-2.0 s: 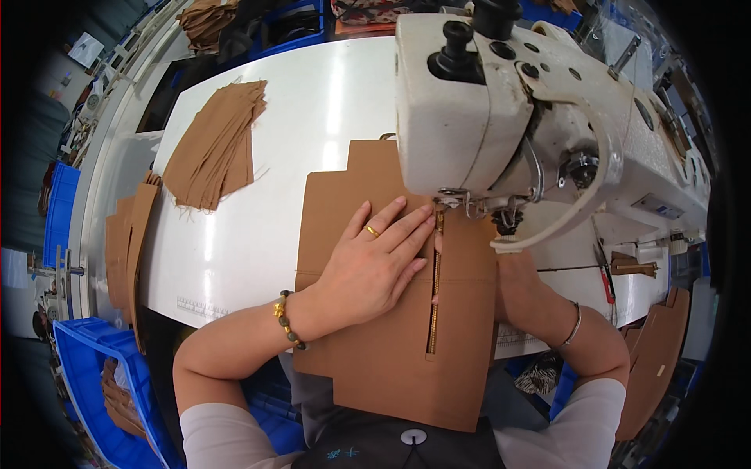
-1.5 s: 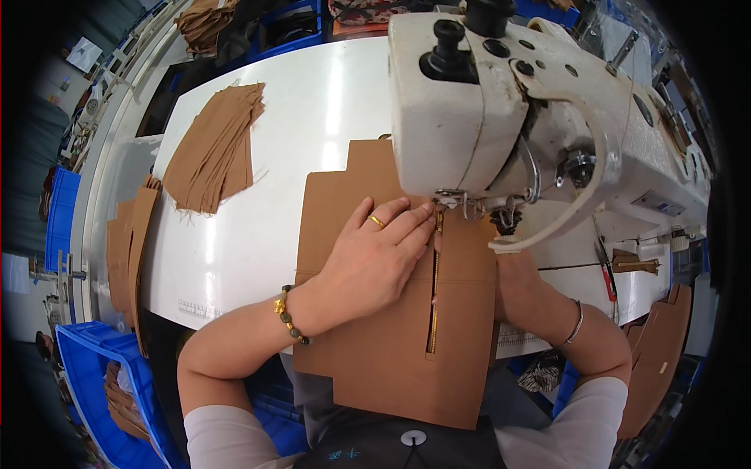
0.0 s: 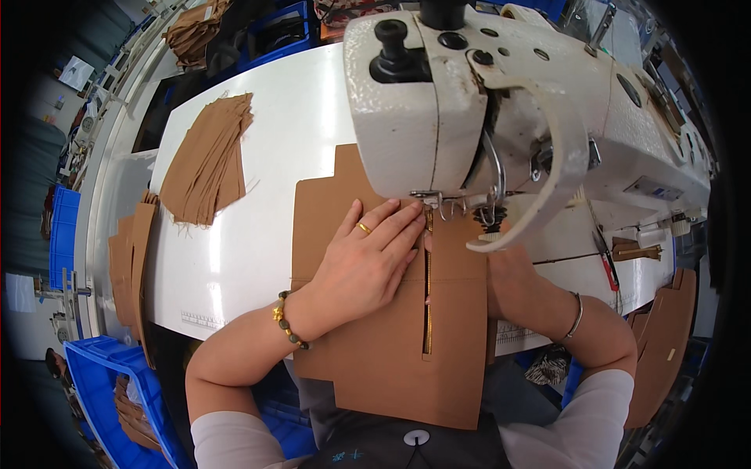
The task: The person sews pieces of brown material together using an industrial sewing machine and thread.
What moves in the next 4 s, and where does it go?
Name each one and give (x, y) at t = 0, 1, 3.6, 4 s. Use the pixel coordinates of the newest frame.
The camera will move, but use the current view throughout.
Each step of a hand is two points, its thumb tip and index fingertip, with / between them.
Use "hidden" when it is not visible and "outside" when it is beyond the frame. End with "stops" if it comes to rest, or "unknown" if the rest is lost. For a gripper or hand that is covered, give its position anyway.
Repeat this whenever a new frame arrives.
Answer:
left hand: (403, 252)/(421, 219) (419, 256)/(419, 224) (429, 264)/(426, 217) (429, 262)/(426, 214)
right hand: (451, 280)/(433, 240) (482, 229)/(495, 219) unknown

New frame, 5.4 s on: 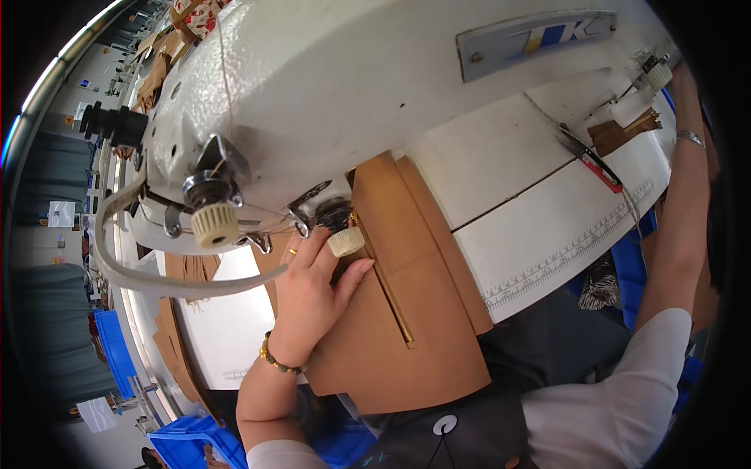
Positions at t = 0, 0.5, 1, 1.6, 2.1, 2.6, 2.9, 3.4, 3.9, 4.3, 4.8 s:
brown fabric panel with zipper slot: (381, 293) (361, 290) (373, 282) (361, 287) (360, 284) (361, 287) (363, 284) (361, 284) (361, 287) (356, 276) (354, 272)
brown zipper with gold teeth: (385, 287) (385, 287) (385, 287) (385, 287) (385, 287) (385, 287) (382, 273) (380, 272) (381, 272) (376, 260) (377, 256)
left hand: (363, 264)/(344, 222) (375, 259)/(351, 221) (384, 263)/(358, 219) (387, 265)/(359, 219) (384, 265)/(357, 218) (384, 267)/(357, 217) (387, 273)/(374, 235) (386, 274)/(373, 241) (392, 283)/(363, 231) (385, 269)/(357, 230) (385, 265)/(357, 226)

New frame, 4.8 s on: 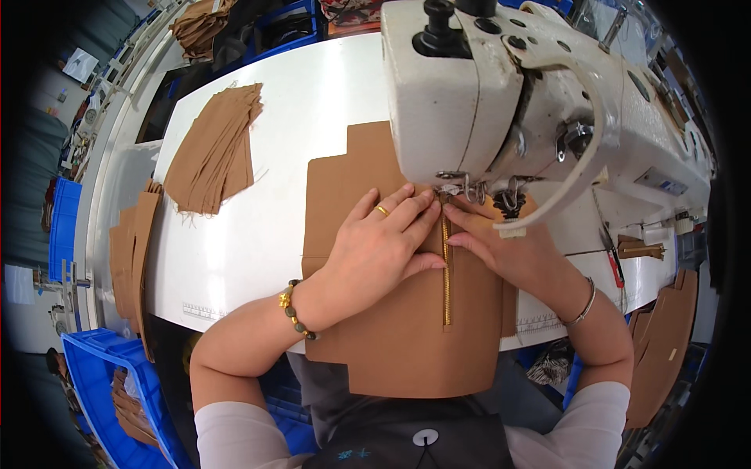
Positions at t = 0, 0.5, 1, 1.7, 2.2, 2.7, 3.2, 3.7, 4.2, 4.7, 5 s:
brown fabric panel with zipper slot: (406, 258) (408, 257) (407, 254) (408, 259) (419, 270) (416, 261) (421, 257) (416, 255) (414, 247) (415, 244) (415, 251)
brown zipper with gold teeth: (447, 252) (447, 249) (446, 246) (445, 244) (445, 244) (445, 244) (442, 241) (446, 238) stops
left hand: (437, 264)/(429, 218) (437, 261)/(431, 211) (434, 259)/(428, 204) (428, 253)/(427, 197) (416, 347)/(419, 285) (408, 356)/(433, 325) (402, 344)/(418, 310) (409, 339)/(420, 305) (410, 340)/(421, 311) (408, 335)/(417, 310) (417, 339)/(423, 312)
right hand: (452, 248)/(449, 212) (452, 244)/(448, 208) (456, 237)/(467, 216) (498, 362)/(507, 338) (549, 316)/(527, 338) (569, 368)/(513, 386) (450, 340)/(462, 330) (453, 321)/(457, 317) stops

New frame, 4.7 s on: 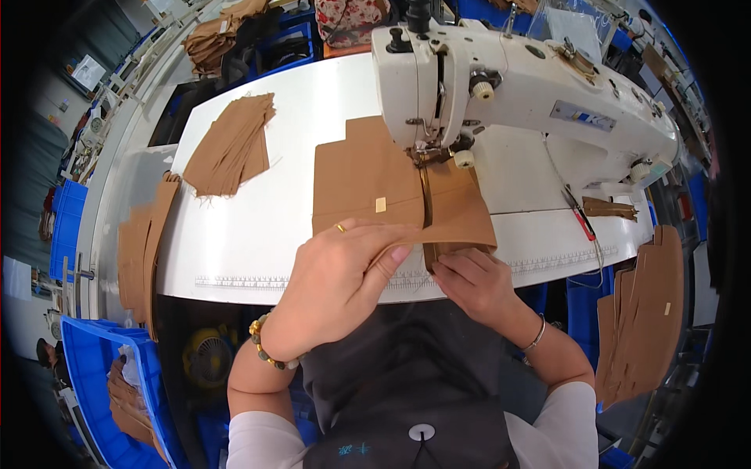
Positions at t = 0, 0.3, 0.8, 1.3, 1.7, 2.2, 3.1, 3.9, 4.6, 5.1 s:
brown fabric panel with zipper slot: (401, 197) (401, 202) (402, 218) stops
left hand: (400, 249)/(406, 236) (407, 251)/(410, 237) (410, 310)/(432, 271) (406, 310)/(429, 275) (405, 308)/(428, 274) (407, 309)/(429, 275) (422, 328)/(429, 279) (414, 278)/(418, 224) (424, 283)/(419, 216) (426, 283)/(417, 214)
right hand: (439, 279)/(439, 269) (441, 279)/(440, 268) (440, 301)/(441, 274) (437, 308)/(440, 278) (433, 310)/(437, 284) (437, 313)/(438, 290) (467, 305)/(464, 288) (442, 301)/(435, 277) (442, 276)/(434, 215) (443, 274)/(429, 198)

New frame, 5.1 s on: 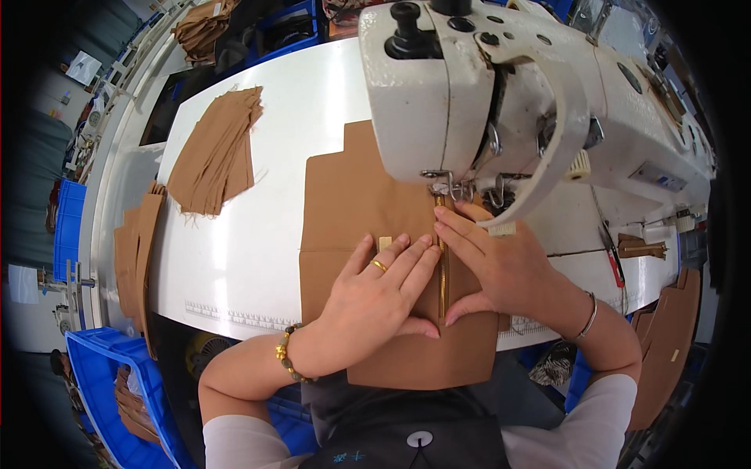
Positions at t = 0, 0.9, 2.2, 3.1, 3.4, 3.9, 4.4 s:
brown fabric panel with zipper slot: (405, 251) (402, 229) (404, 205) (402, 187) (400, 163) (398, 159) (397, 154)
brown zipper with gold teeth: (442, 243) (442, 221) (442, 207) (442, 201) (443, 198) (440, 200) hidden
left hand: (432, 331)/(429, 250) (431, 305)/(429, 227) (434, 277)/(426, 213) (434, 278)/(434, 234) (435, 249)/(429, 206) (435, 259)/(426, 223) (435, 252)/(427, 210)
right hand: (452, 319)/(444, 229) (452, 306)/(447, 232) (458, 287)/(445, 231) (456, 282)/(447, 236) (454, 262)/(452, 213) (454, 267)/(449, 215) (466, 238)/(462, 215)

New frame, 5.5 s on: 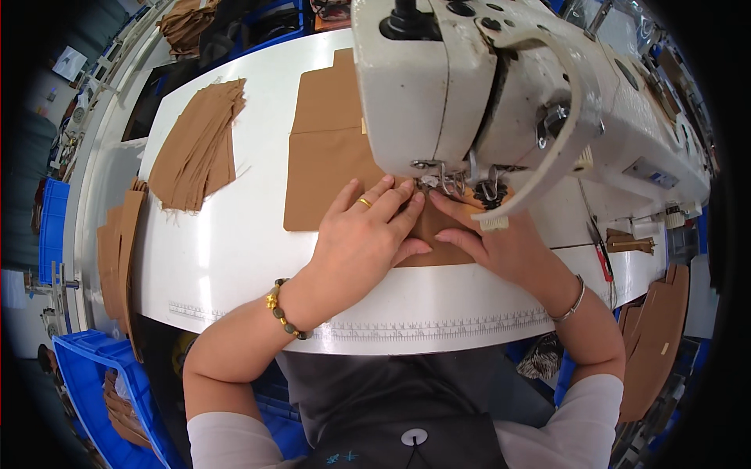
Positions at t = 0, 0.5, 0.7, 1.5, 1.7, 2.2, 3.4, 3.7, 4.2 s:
brown fabric panel with zipper slot: (385, 143) (384, 139) (383, 138) (379, 144) (379, 144) (380, 143) (377, 187) (420, 185) (475, 213)
red-handled thread snips: (601, 252) (601, 252) (601, 252) (601, 252) (601, 252) (601, 252) (601, 252) (602, 254) (615, 262)

